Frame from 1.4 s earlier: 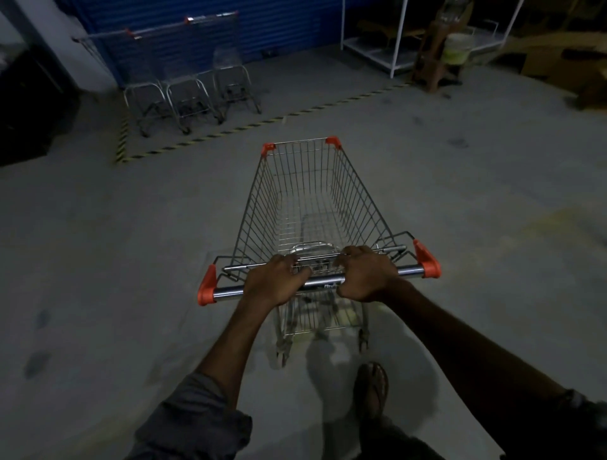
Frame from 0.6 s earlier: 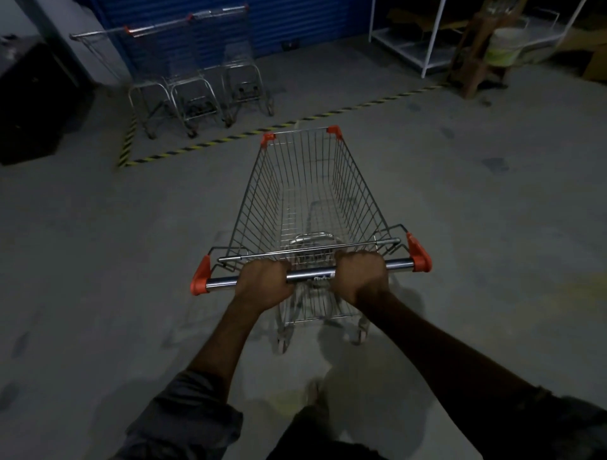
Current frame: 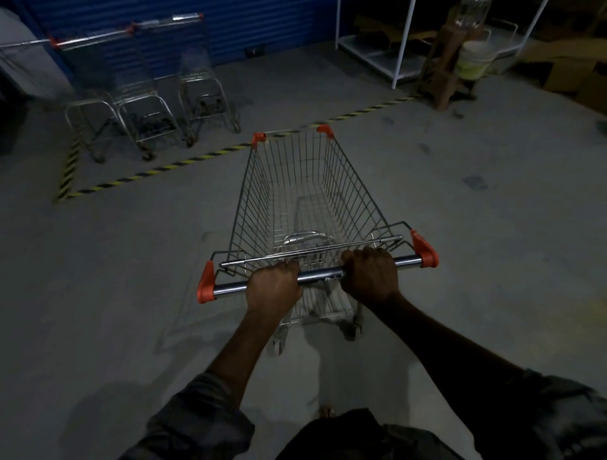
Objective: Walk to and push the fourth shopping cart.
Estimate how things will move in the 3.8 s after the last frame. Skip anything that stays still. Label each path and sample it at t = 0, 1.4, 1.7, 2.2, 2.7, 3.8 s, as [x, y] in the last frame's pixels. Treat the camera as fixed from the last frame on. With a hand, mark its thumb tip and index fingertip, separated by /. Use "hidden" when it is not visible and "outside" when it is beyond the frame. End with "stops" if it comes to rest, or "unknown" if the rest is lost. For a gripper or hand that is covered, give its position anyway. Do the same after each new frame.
wire shopping cart with red corners: [305, 226] [313, 145] [308, 131] [298, 111] [285, 96] [270, 69]
left hand: [290, 293]/[287, 283] [340, 110]/[329, 94] [333, 89]/[323, 80] [322, 61]/[311, 55] [310, 44]/[302, 39] [273, 18]/[269, 16]
right hand: [349, 278]/[355, 273] [353, 103]/[349, 104] [346, 86]/[341, 83] [332, 61]/[329, 58] [319, 39]/[314, 31] [282, 14]/[279, 9]

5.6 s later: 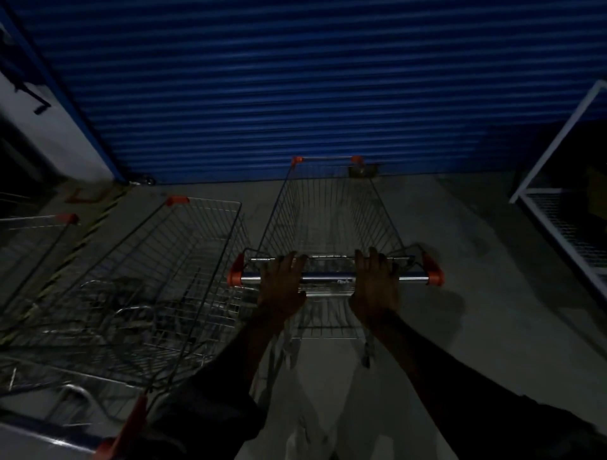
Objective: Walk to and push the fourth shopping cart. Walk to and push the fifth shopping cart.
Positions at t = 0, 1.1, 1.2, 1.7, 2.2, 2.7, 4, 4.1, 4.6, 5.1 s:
wire shopping cart with red corners: [329, 245] [325, 261] [325, 261] [325, 261] hidden hidden hidden hidden hidden hidden
left hand: [300, 302]/[299, 264] outside outside unknown
right hand: [358, 299]/[361, 259] outside outside unknown

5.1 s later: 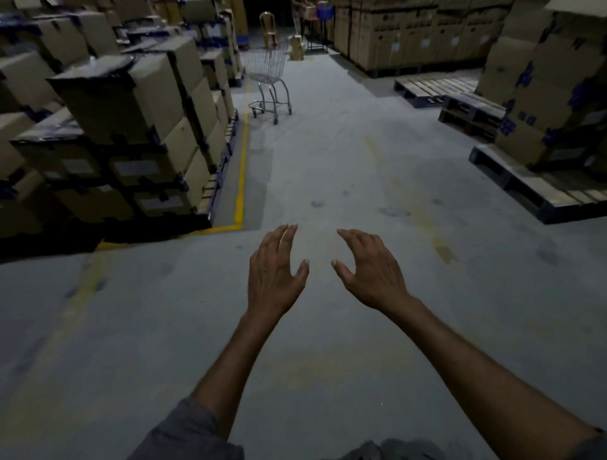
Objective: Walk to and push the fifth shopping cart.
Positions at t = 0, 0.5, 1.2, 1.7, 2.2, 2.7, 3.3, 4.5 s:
left hand: [305, 259]/[291, 223] [303, 175]/[296, 149] [291, 116]/[287, 102] [291, 90]/[288, 86] [293, 73]/[289, 72] [281, 69]/[278, 66] [280, 54]/[277, 51] [286, 38]/[284, 35]
right hand: [335, 257]/[343, 226] [329, 171]/[334, 151] [306, 114]/[309, 102] [298, 91]/[302, 86] [300, 74]/[302, 69] [287, 68]/[289, 63] [286, 55]/[287, 50] [290, 39]/[291, 34]

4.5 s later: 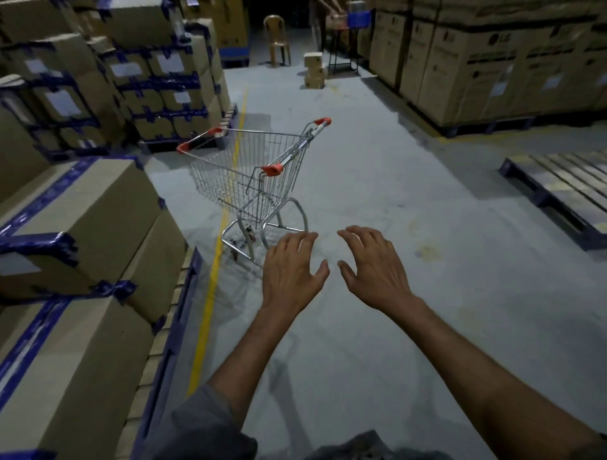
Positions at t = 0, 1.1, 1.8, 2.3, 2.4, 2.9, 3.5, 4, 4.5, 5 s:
wire shopping cart with red corners: [258, 190] [258, 190] [252, 191] [264, 202] [267, 206] [272, 224] [274, 263] [285, 305] [299, 336] [309, 409]
left hand: [323, 262]/[312, 237] [309, 145]/[294, 128] [299, 158]/[289, 161] [331, 166]/[310, 159] [337, 168]/[312, 159] [359, 199]/[330, 186] [405, 228]/[369, 221] [442, 239]/[418, 246] [469, 260]/[443, 271] [513, 309]/[499, 331]
right hand: [343, 264]/[345, 233] [315, 149]/[308, 130] [311, 150]/[303, 146] [335, 160]/[330, 163] [340, 163]/[334, 166] [367, 183]/[346, 177] [400, 200]/[375, 200] [424, 210]/[400, 216] [444, 228]/[423, 240] [461, 269]/[454, 268]

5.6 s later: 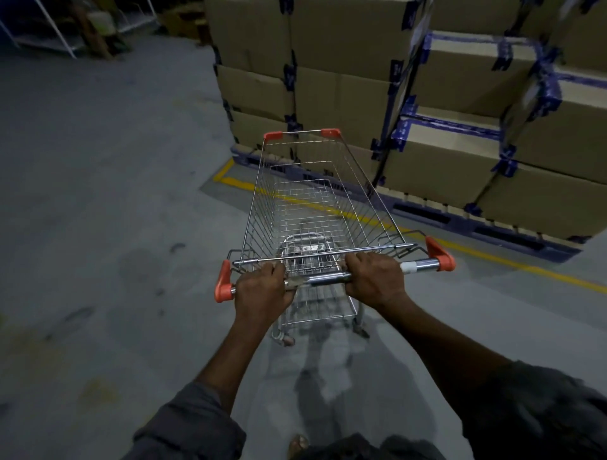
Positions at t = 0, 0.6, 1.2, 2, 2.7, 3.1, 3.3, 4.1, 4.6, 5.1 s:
wire shopping cart with red corners: [311, 228] [245, 186] [189, 152] [112, 121] [78, 95] [57, 85] [43, 81] [4, 64] outside outside
left hand: [289, 288]/[275, 283] [239, 236]/[224, 209] [188, 199]/[173, 178] [115, 155]/[105, 144] [75, 119]/[69, 117] [55, 108]/[49, 106] [44, 105]/[34, 96] [2, 84]/outside outside outside
right hand: [351, 278]/[355, 272] [275, 225]/[278, 219] [217, 183]/[207, 167] [143, 140]/[133, 132] [107, 111]/[106, 110] [78, 98]/[78, 97] [67, 96]/[59, 88] [26, 77]/[20, 73] [11, 66]/[6, 63] outside

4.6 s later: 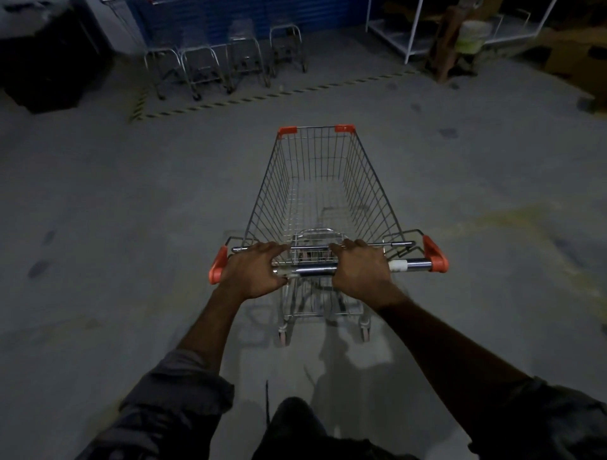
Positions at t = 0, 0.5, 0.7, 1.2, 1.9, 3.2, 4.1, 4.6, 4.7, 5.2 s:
wire shopping cart with red corners: [321, 223] [308, 149] [306, 127] [314, 86] [317, 49] [322, 4] outside outside outside outside
left hand: [287, 277]/[289, 243] [281, 190]/[273, 183] [282, 165]/[271, 161] [290, 111]/[279, 117] [302, 68]/[299, 60] [309, 19]/[308, 16] [313, 0]/[314, 1] outside outside outside
right hand: [337, 274]/[335, 248] [321, 181]/[327, 175] [320, 153]/[324, 144] [319, 119]/[324, 111] [317, 68]/[324, 59] [323, 19]/[324, 16] [324, 4]/[325, 6] outside outside outside

